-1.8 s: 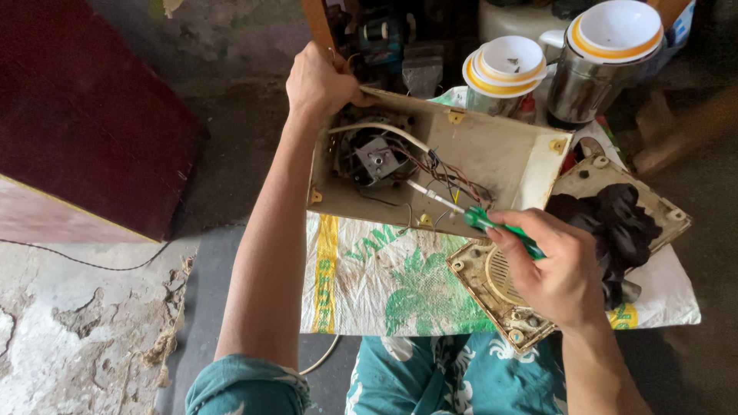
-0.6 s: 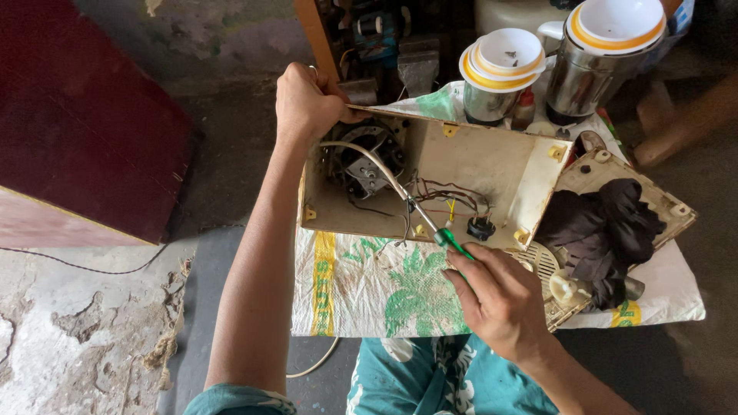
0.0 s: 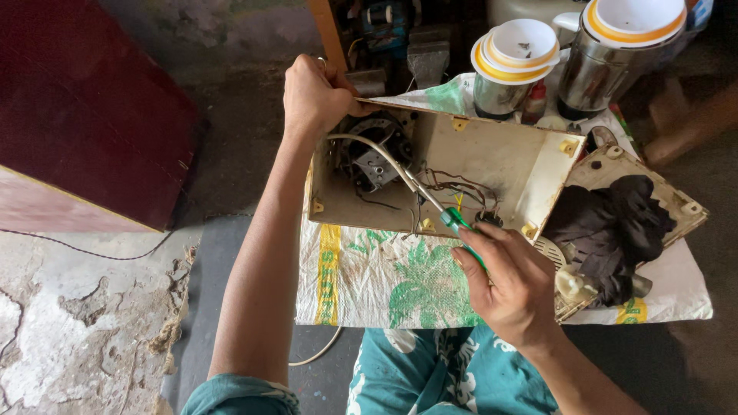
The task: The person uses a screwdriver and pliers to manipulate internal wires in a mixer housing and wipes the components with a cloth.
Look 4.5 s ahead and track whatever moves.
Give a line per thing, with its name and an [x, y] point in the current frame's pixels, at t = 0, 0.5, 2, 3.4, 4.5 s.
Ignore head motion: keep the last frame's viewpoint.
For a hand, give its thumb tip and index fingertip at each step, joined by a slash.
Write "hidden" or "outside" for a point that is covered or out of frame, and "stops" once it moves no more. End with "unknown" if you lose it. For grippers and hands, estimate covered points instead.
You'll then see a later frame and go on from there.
green-handled screwdriver: [450, 216] [448, 228] [429, 182] [430, 183] [430, 176]
left hand: [359, 106]/[351, 95] [360, 108]/[349, 98] [356, 125]/[346, 114] [358, 127]/[345, 117] [355, 124]/[350, 112]
right hand: [458, 245]/[466, 227] [452, 263]/[462, 241] [438, 209]/[438, 199] [449, 213]/[437, 198] [447, 193]/[445, 193]

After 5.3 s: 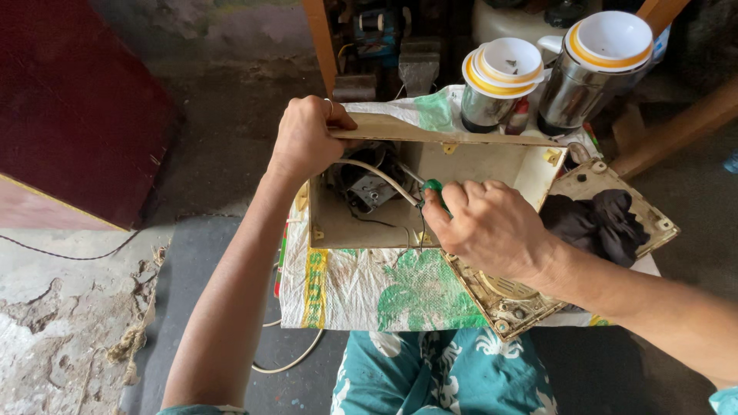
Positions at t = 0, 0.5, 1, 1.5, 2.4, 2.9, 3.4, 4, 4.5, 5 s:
green-handled screwdriver: [429, 187] [426, 195] [426, 192] [475, 190] [447, 202] [447, 203] [444, 185] [446, 190] [432, 193] [426, 193]
left hand: [354, 139]/[352, 123] [375, 148]/[341, 132] [373, 147]/[343, 130] stops
right hand: [443, 206]/[440, 194] [432, 217]/[438, 209] [446, 216]/[442, 211] [481, 211]/[480, 198] [460, 222]/[455, 214] [448, 221]/[457, 214] [446, 189]/[454, 186] [454, 200]/[458, 192] [448, 210]/[445, 207] [442, 216]/[437, 206]

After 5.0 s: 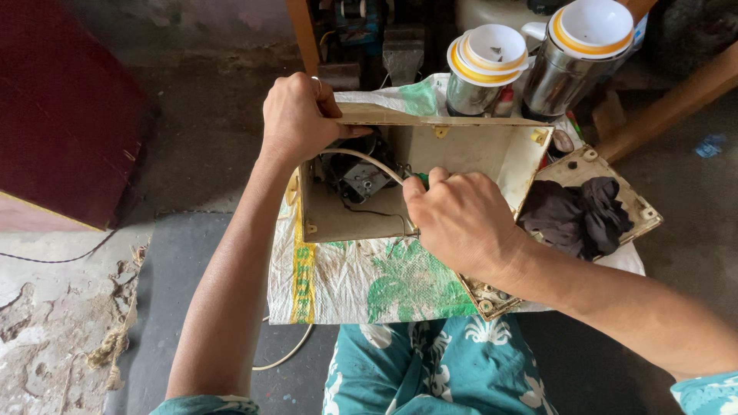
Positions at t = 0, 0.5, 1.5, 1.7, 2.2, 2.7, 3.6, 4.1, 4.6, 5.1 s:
green-handled screwdriver: [419, 179] [422, 180] [423, 182] [425, 182] [411, 173] [356, 157] [357, 159] [358, 157] [351, 157] [348, 159]
left hand: [362, 127]/[331, 117] [362, 128]/[332, 117] [363, 121]/[330, 110] [351, 110]/[336, 106] [358, 108]/[331, 96] [357, 103]/[334, 90] [355, 93]/[335, 84] [355, 98]/[334, 89] [345, 97]/[335, 87] [343, 86]/[331, 74]
right hand: [435, 202]/[429, 192] [431, 194]/[432, 187] [430, 194]/[435, 183] [428, 197]/[434, 186] [434, 189]/[439, 175] [368, 164]/[367, 152] [369, 168]/[370, 155] [369, 165]/[372, 154] [353, 162]/[364, 160] [362, 157]/[376, 153]

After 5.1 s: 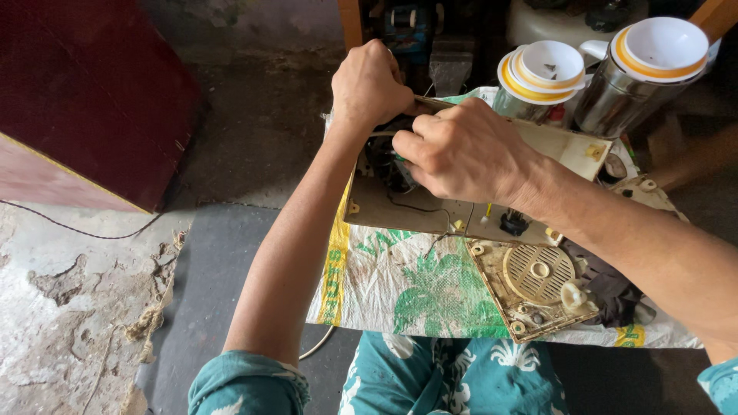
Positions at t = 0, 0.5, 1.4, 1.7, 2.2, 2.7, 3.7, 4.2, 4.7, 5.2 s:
cream plastic mixer housing with motor and wires: [469, 172] [472, 173] [470, 175] [471, 174] [471, 172] [465, 158] [452, 130] [458, 146] [467, 150] [469, 150]
green-handled screwdriver: [401, 158] [413, 153] hidden hidden hidden [551, 174] [504, 254] [490, 263] [503, 279] [426, 199]
left hand: [398, 89]/[388, 76] [399, 88]/[391, 77] [403, 93]/[387, 81] [410, 92]/[388, 78] [413, 79]/[384, 68] [398, 78]/[378, 64] [366, 83]/[335, 71] [382, 91]/[350, 66] [391, 95]/[363, 75] [391, 94]/[364, 68]
right hand: [415, 157]/[430, 155] [377, 160]/[412, 175] [428, 108]/[417, 152] [437, 95]/[421, 146] [453, 88]/[427, 132] [732, 153]/[649, 193] [445, 304]/[490, 306] [439, 297]/[480, 299] [527, 342]/[542, 346] [433, 203]/[441, 202]

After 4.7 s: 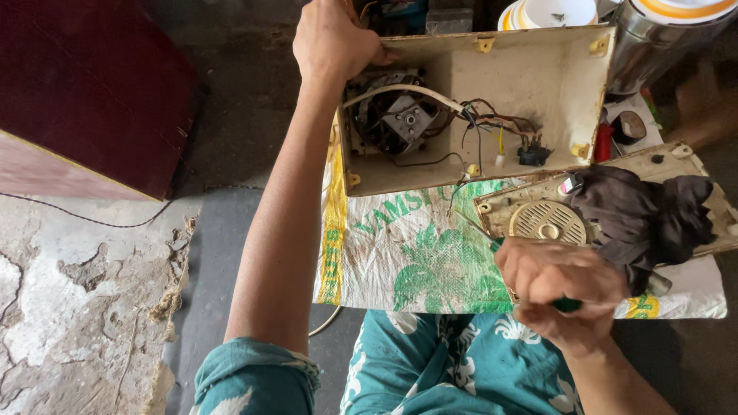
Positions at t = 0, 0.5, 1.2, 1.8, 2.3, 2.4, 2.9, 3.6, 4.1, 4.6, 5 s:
cream plastic mixer housing with motor and wires: [469, 111] [471, 110] [478, 115] [479, 113] [480, 113] [479, 113] [477, 113] [472, 112] [485, 110] [474, 119] [477, 117]
green-handled screwdriver: [498, 244] [420, 163] [422, 170] [418, 167] [416, 167] [416, 167] [395, 164] hidden hidden hidden hidden
left hand: [384, 53]/[353, 31] [385, 52]/[354, 23] [396, 44]/[366, 20] [393, 46]/[365, 26] [398, 49]/[368, 26] [396, 50]/[369, 32] [381, 36]/[372, 28] [417, 53]/[358, 3] [427, 50]/[354, 9] [427, 58]/[364, 35] [422, 54]/[358, 26]
right hand: [521, 308]/[539, 312] [427, 167]/[436, 166] [405, 176]/[420, 171] [403, 175]/[417, 168] [401, 174]/[413, 168] [400, 174]/[412, 168] [379, 170]/[388, 159] [394, 162]/[403, 165] [405, 173]/[418, 166] [406, 182]/[410, 174] [409, 168]/[407, 166]

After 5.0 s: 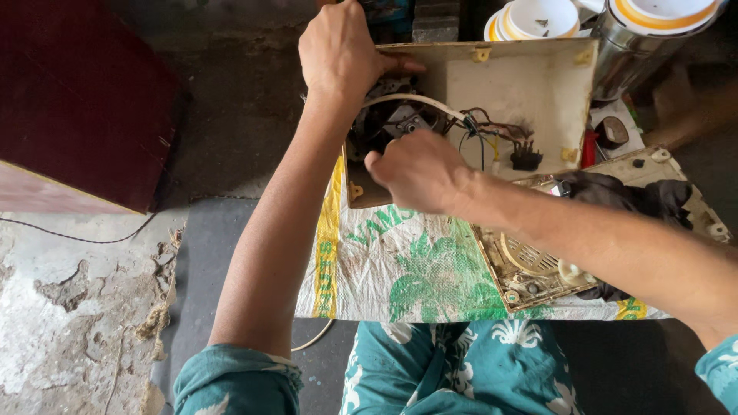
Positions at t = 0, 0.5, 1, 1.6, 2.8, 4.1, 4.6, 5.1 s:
cream plastic mixer housing with motor and wires: [466, 121] [469, 109] [460, 120] [456, 112] [458, 111] [457, 151] [458, 140] [456, 130]
green-handled screwdriver: hidden hidden [444, 172] [487, 180] [450, 153] [477, 195] [609, 149] [567, 172]
left hand: [410, 60]/[345, 32] [408, 63]/[344, 42] [413, 66]/[348, 43] [395, 60]/[333, 37] [402, 54]/[339, 25] [398, 130]/[348, 104] [396, 111]/[346, 99] [405, 88]/[336, 104]
right hand: [400, 173]/[398, 171] [388, 198]/[400, 197] [456, 187]/[453, 178] [493, 193]/[500, 187] [452, 163]/[464, 153] [483, 223]/[498, 208] [634, 166]/[641, 171] [579, 178]/[586, 175]

